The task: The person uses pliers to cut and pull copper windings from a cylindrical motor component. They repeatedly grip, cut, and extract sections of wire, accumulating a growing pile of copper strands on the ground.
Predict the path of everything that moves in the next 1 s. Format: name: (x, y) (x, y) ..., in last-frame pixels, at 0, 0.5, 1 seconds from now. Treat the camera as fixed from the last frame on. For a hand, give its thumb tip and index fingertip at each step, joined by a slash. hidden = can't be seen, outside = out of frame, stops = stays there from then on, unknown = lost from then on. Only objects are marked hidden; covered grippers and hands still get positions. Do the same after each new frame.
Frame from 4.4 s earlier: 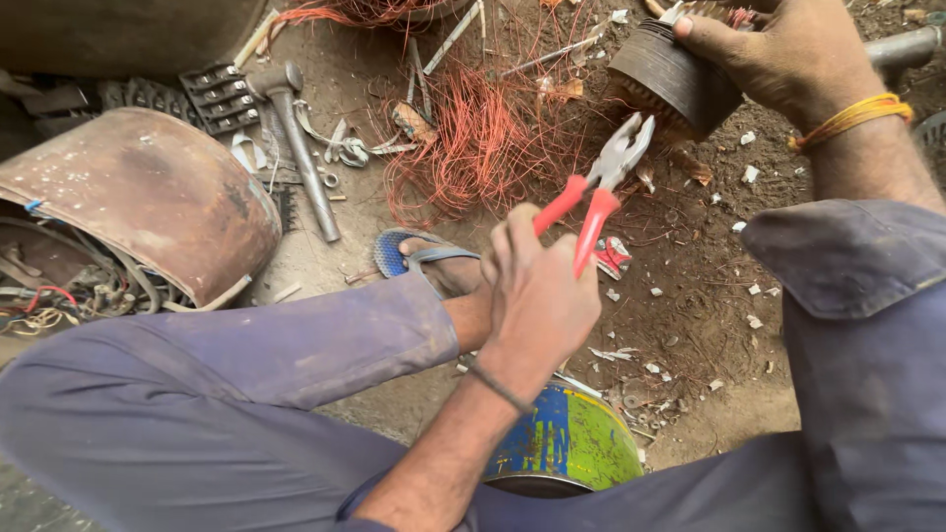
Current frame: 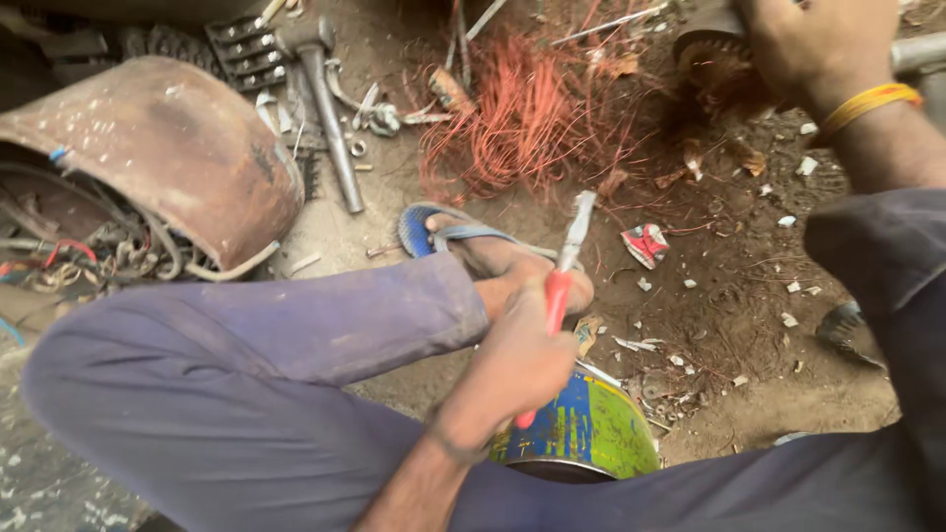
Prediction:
red-handled pliers: (562, 278) (650, 158) (649, 254)
left hand: (561, 338)/(555, 322) (644, 193)/(620, 157) (650, 320)/(620, 286)

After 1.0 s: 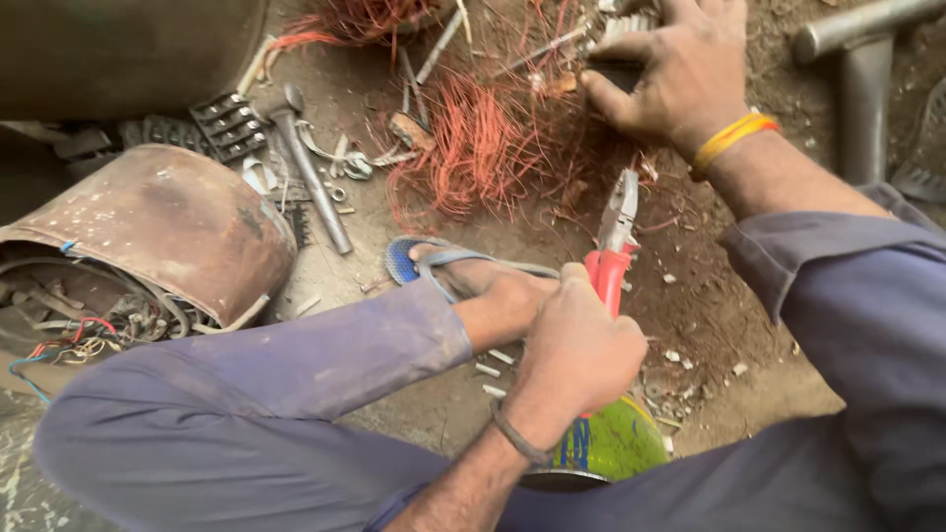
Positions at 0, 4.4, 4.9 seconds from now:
red-handled pliers: (609, 259) (579, 175) (565, 162)
left hand: (616, 323)/(588, 293) (566, 272)/(595, 229) (563, 287)/(535, 194)

